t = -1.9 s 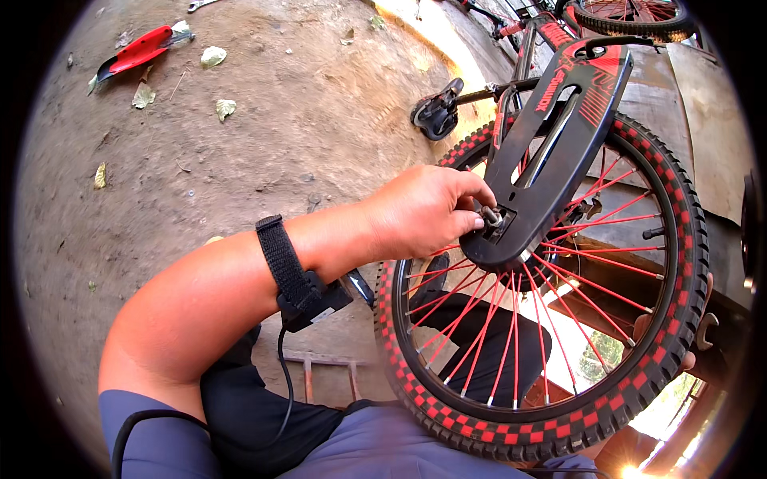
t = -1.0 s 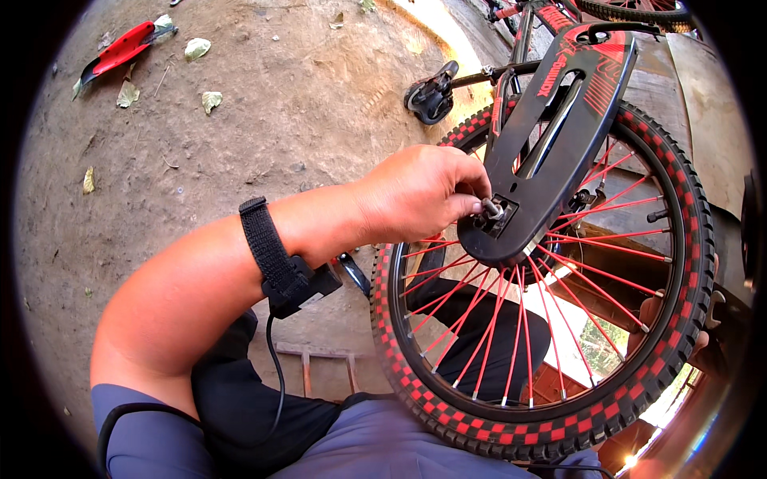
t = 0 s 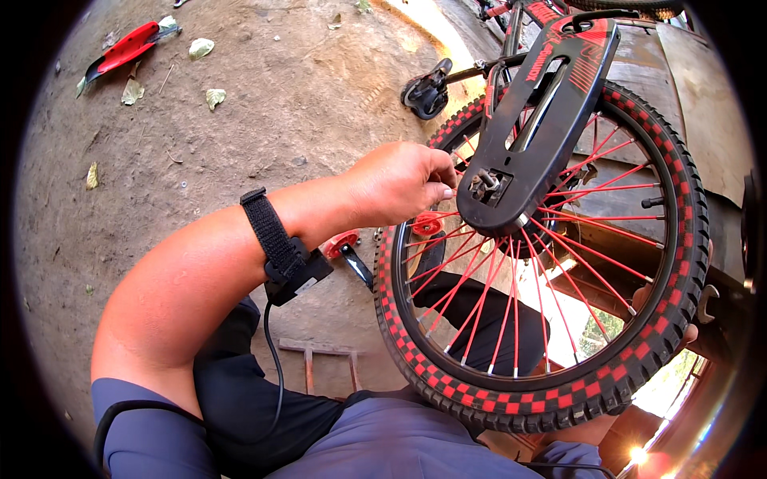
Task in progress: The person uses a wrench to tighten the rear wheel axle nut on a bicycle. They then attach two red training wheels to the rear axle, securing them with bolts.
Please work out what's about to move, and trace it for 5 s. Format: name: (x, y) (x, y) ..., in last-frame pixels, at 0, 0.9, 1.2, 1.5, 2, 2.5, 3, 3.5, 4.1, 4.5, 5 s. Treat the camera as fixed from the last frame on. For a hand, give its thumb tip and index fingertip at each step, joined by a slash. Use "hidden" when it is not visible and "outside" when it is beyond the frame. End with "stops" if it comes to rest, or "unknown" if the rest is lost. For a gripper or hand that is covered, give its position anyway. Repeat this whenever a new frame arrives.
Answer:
small steel open-end wrench: (707, 303) (654, 352) (620, 360) (542, 303) (408, 264) (376, 259) (368, 255) (371, 272) stops
red training wheel with black bracket: (348, 251) (348, 251) (348, 251) (348, 251) (348, 251) (348, 251) (348, 251) (348, 251) (356, 257) (360, 266) (423, 276)
left hand: (445, 193)/(447, 188) (463, 149)/(449, 123) (547, 346)/(531, 256) (489, 470)/(484, 371) (319, 279)/(326, 235) unknown
right hand: (681, 335)/(682, 270) (627, 405)/(669, 290) (614, 412)/(642, 320) (547, 325)/(527, 309) (415, 283)/(408, 264) (377, 279)/(368, 272) (360, 277)/(363, 268) (349, 283)/(358, 276) (356, 293)/(359, 281) (350, 286)/(347, 281) (414, 277)/(418, 270)

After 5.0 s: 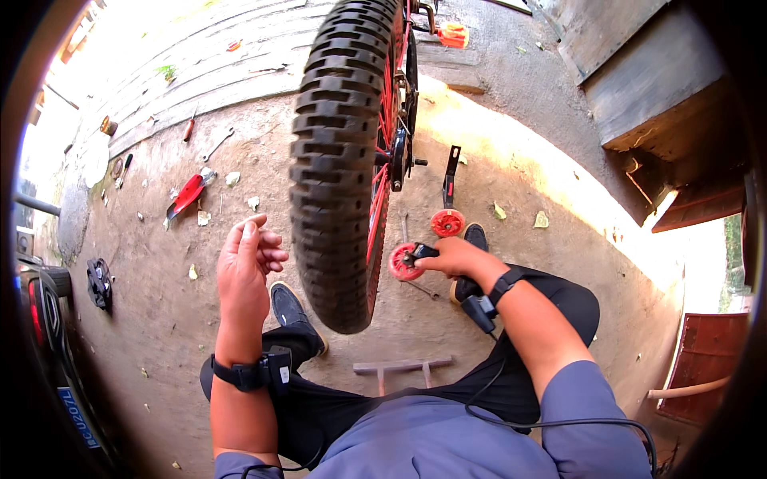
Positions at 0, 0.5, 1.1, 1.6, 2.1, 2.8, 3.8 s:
red training wheel with black bracket: (415, 259) (506, 252) (539, 232) (440, 219) (535, 271) (574, 204) (537, 137)
left hand: (246, 224)/(263, 217) (237, 220)/(256, 211) (221, 246)/(246, 224) (280, 475)/(235, 218) (507, 447)/(473, 321) (441, 359)/(426, 308) (394, 343)/(385, 326)
right hand: (421, 266)/(433, 262) (604, 268)/(594, 238) unknown

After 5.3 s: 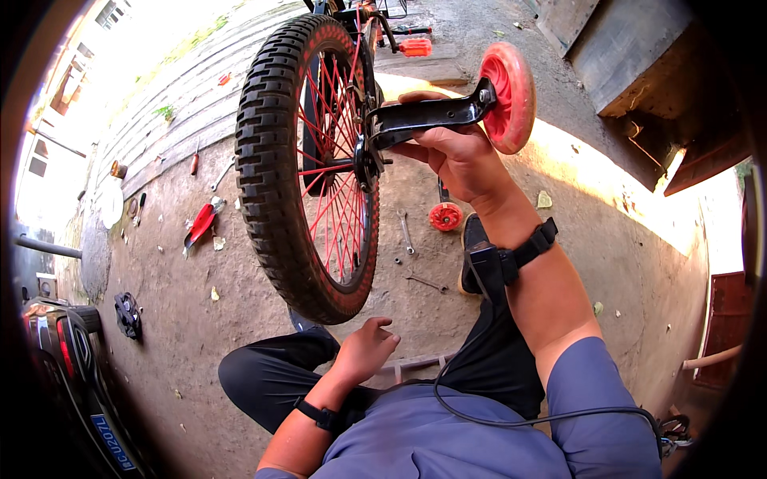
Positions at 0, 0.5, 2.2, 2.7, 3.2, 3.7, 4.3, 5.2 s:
red training wheel with black bracket: (467, 110) (473, 106) (490, 104) (470, 205) (401, 317) (404, 345) (396, 343) (382, 357)
left hand: (393, 339)/(385, 324) (392, 338)/(384, 324) (394, 339)/(386, 326) (407, 337)/(395, 319) (423, 349)/(411, 327) (392, 367)/(388, 350) (390, 356)/(388, 345) (386, 364)/(397, 332)
right hand: (417, 133)/(401, 99) (431, 125)/(418, 96) (438, 122)/(423, 92) (456, 238)/(444, 164) (419, 348)/(401, 343) (417, 276)/(414, 271) (403, 274)/(402, 275) (440, 168)/(436, 171)

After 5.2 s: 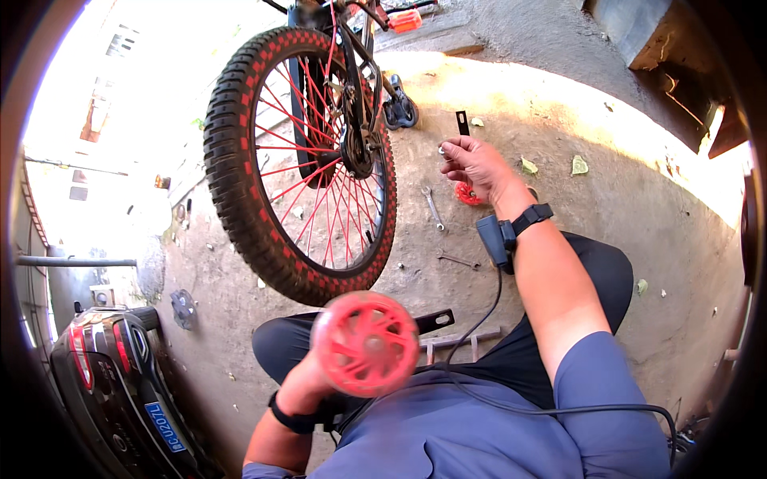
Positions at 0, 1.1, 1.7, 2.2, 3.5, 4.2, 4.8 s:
red training wheel with black bracket: (369, 342) (363, 107) (353, 92) (358, 93) (364, 88) stops
small metal axle nut: (442, 151) (390, 159) (373, 150) (369, 152) hidden hidden hidden
left hand: (367, 349)/(390, 319) (366, 148)/(375, 113) (352, 138)/(365, 104) (354, 136)/(370, 104) (360, 135)/(374, 108) (359, 133)/(369, 108) (365, 131)/(375, 105)
right hand: (443, 147)/(441, 150) (394, 152)/(393, 148) (371, 153)/(368, 145) (368, 156)/(367, 147) (366, 155)/(370, 150) (363, 144)/(373, 159) (377, 149)/(370, 155)

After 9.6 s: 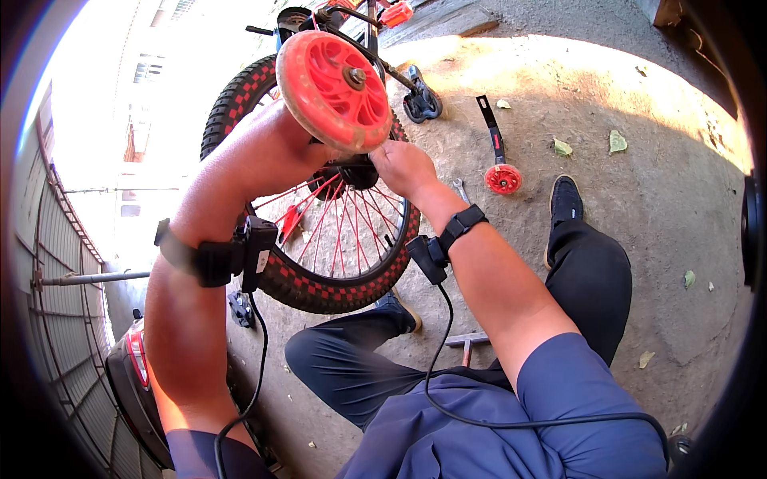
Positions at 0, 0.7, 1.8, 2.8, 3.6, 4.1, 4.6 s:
left hand: (336, 149)/(348, 116) (333, 148)/(346, 115) (331, 151)/(332, 112) (312, 144)/(316, 111) (311, 144)/(315, 110) (308, 146)/(317, 105) (254, 137)/(251, 91)
right hand: (371, 148)/(379, 155) (372, 148)/(378, 153) (376, 145)/(381, 156) (373, 168)/(375, 148) (373, 152)/(385, 154) (375, 147)/(387, 157) (410, 126)/(412, 143)

